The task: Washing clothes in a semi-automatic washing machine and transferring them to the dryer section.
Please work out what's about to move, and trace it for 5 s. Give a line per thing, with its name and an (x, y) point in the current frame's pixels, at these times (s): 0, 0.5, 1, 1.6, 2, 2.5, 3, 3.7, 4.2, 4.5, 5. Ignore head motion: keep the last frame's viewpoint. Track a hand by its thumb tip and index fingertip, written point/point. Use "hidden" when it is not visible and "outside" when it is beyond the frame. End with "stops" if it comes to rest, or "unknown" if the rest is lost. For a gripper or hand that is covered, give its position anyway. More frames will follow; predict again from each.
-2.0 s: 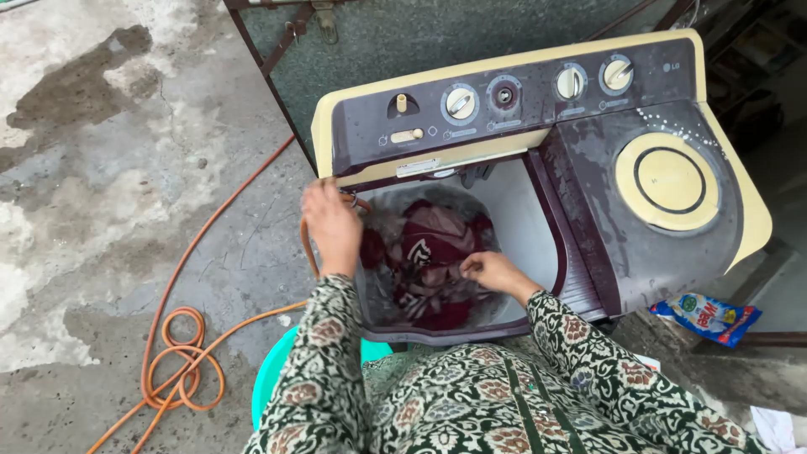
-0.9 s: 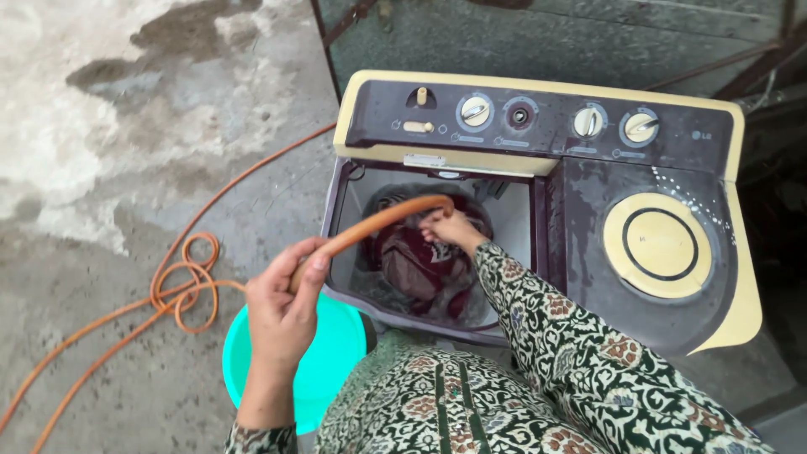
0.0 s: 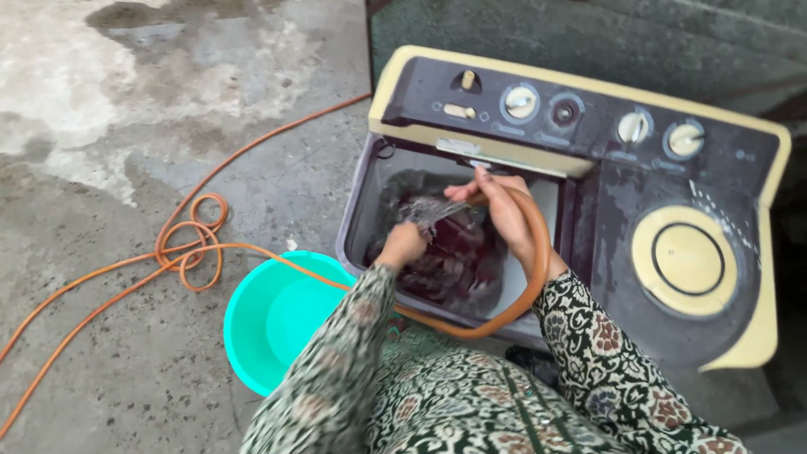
orange hose: (540, 240) (529, 250) (530, 248) (505, 267) (476, 267) (382, 247) (375, 253) (367, 225) (363, 224) stops
left hand: (428, 236)/(424, 236) (449, 211)/(451, 214) (442, 207)/(448, 206) (445, 285)/(447, 293) (446, 295)/(448, 283) (338, 295)/(350, 276) (340, 281)/(355, 273) (365, 233)/(352, 232) (360, 235)/(346, 236) stops
right hand: (483, 166)/(464, 199) (483, 164)/(456, 181) (515, 163)/(489, 176) (542, 207)/(531, 228) (512, 182)/(503, 193) (447, 237)/(439, 234) (443, 207)/(435, 207) (434, 288)/(440, 290) stops

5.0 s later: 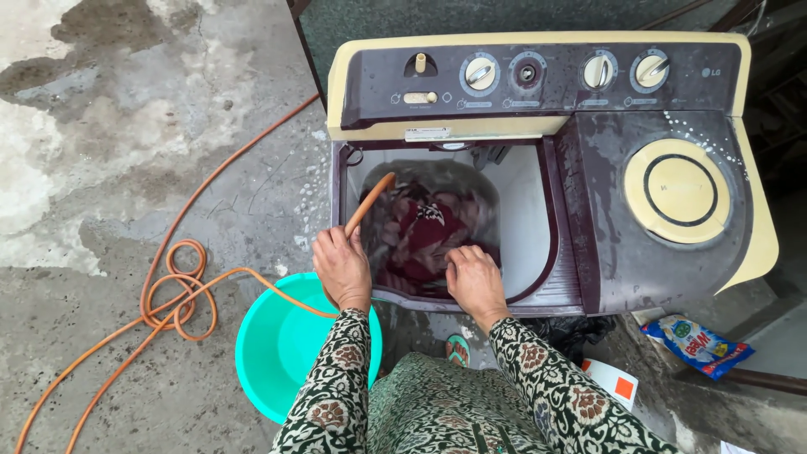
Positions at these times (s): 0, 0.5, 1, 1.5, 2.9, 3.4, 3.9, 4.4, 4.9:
orange hose: (356, 219) (356, 218) (354, 217) (359, 214) (411, 201) (432, 218) (406, 202) (271, 293) (289, 314)
left hand: (357, 228)/(344, 236) (357, 228)/(344, 235) (357, 229)/(345, 234) (371, 231)/(359, 233) (450, 252)/(432, 255) (466, 259)/(445, 259) (415, 270)/(403, 251) (229, 371)/(223, 352) (262, 338)/(265, 335)
right hand: (450, 267)/(450, 261) (451, 265)/(452, 261) (450, 268)/(449, 264) (452, 269)/(451, 265) (471, 155)/(482, 145) (451, 161)/(448, 174) (482, 151)/(481, 156) (388, 242)/(380, 221) (369, 277)/(352, 228)

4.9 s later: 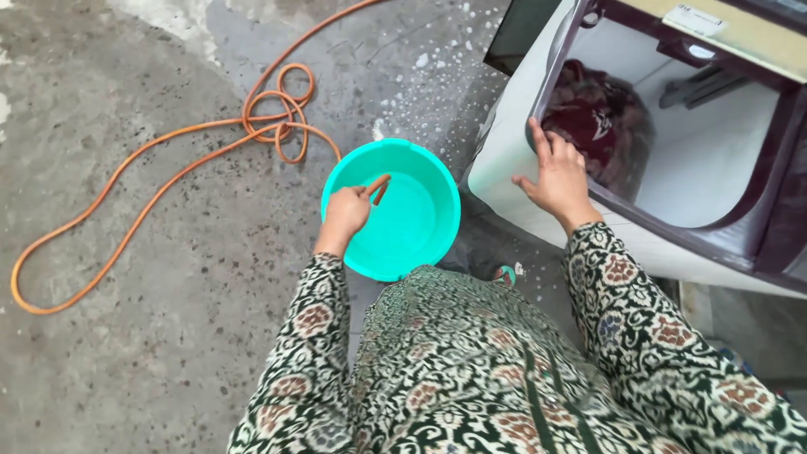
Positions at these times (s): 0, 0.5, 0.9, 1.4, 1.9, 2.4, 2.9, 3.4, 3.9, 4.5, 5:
orange hose: (373, 188) (333, 252) (439, 223) (429, 210) (563, 131) stops
maroon garment with white pattern: (595, 124) (595, 124) (595, 124) (595, 124) (595, 124) (595, 124) (534, 194) (755, 92) outside (561, 210) (561, 210)
plain maroon garment: hidden hidden hidden hidden hidden (692, 28) (692, 28) (692, 28) (692, 28) (516, 167) (496, 179)
left hand: (369, 190)/(368, 190) (427, 172)/(424, 176) (444, 257)/(439, 254) (458, 232)/(458, 233) (557, 145)/(557, 143) (548, 141)/(539, 144) (552, 144)/(544, 145) (564, 134)/(554, 135) (561, 136)/(551, 135) (555, 145)/(547, 145) (553, 137)/(547, 136)
right hand: (513, 181)/(534, 118) (516, 211)/(544, 140) (511, 207)/(541, 135) (505, 207)/(535, 136) (526, 208)/(512, 194) (556, 174)/(549, 175) (537, 235)/(541, 230) (754, 74)/(753, 63) outside (522, 182)/(518, 163) (512, 228)/(505, 217)

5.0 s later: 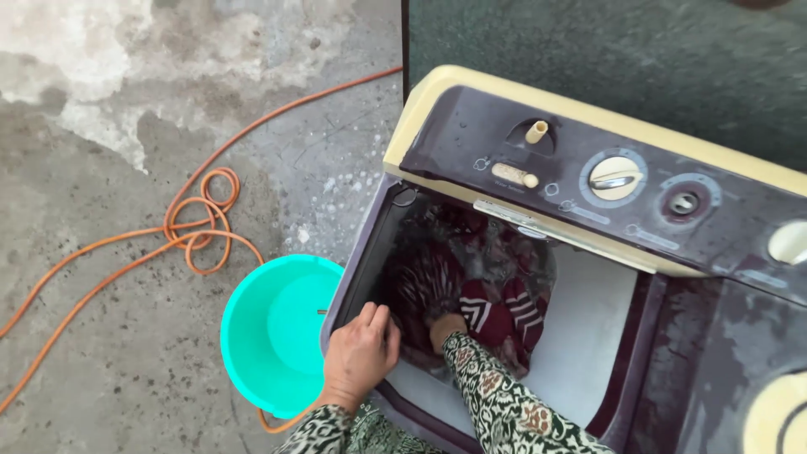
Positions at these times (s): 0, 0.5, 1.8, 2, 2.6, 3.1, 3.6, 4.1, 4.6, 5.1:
plain maroon garment: (422, 280) (485, 336) (529, 379) (474, 343) (474, 274) (467, 308) (430, 300) (444, 391) (476, 361) (512, 427)
left hand: (392, 323)/(383, 325) (406, 312)/(398, 309) (548, 304)/(611, 242) (481, 298)/(484, 275) (393, 329)/(395, 327) (385, 330)/(378, 331) (387, 325)/(379, 327) (398, 320)/(405, 283) (435, 309)/(410, 317) (551, 362)/(535, 417)
right hand: (440, 336)/(436, 320) (537, 316)/(540, 304) (548, 375)/(552, 368) (541, 392)/(540, 380) (481, 346)/(480, 338) (459, 312)/(462, 291) (447, 369)/(441, 357) outside (553, 401)/(586, 416) (493, 393)/(535, 326)

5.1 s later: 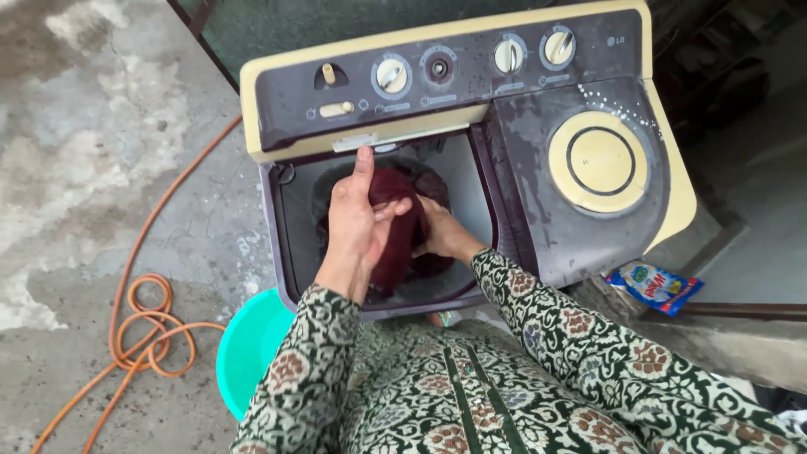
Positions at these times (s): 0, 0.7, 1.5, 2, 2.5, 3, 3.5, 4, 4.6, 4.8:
plain maroon garment: (393, 227) (379, 225) (407, 172) (389, 139) (375, 186) stops
left hand: (360, 156)/(376, 193) (352, 254)/(347, 250) (337, 189)/(353, 161) (316, 131)/(322, 124) (346, 268)/(356, 259) (349, 270)/(352, 268) (337, 276)/(339, 274) (341, 274)/(342, 268) (367, 277)/(368, 274) (365, 272)/(367, 268)
right hand: (413, 255)/(409, 196) (403, 214)/(396, 198) (449, 148)/(445, 119) (444, 194)/(445, 210) (437, 246)/(439, 244) (440, 265)/(443, 259) (418, 249)/(418, 249) (421, 123)/(420, 119) (523, 70)/(512, 50) (504, 65)/(514, 49)

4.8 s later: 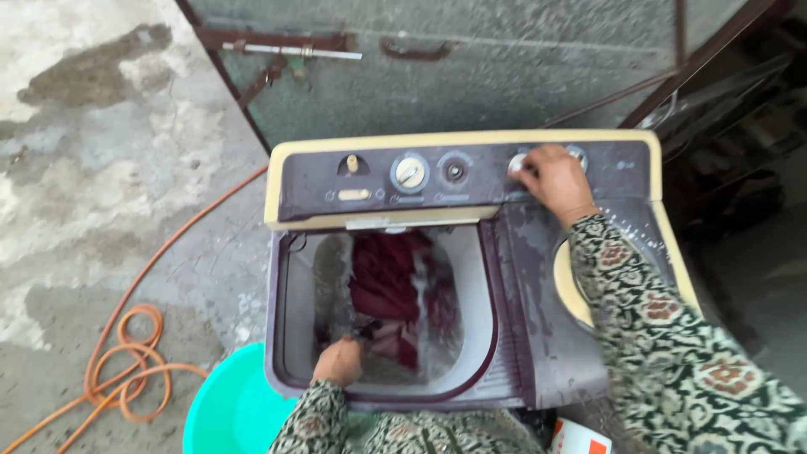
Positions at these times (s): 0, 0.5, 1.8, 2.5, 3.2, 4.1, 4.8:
plain maroon garment: (388, 277) (388, 277) (348, 318) (355, 214) (353, 293) (162, 243) outside
cream selector knob: (521, 166) (502, 181) stops
left hand: (354, 357)/(358, 352) (327, 357)/(329, 355) (310, 332)/(304, 336) (359, 284)/(344, 260) (337, 288)/(324, 267) outside unknown
right hand: (508, 185)/(518, 172) (410, 304)/(410, 301) (368, 326)/(374, 322) (326, 205)/(356, 191) (356, 324)/(367, 246) (318, 347)/(324, 319) (319, 371)/(318, 347)

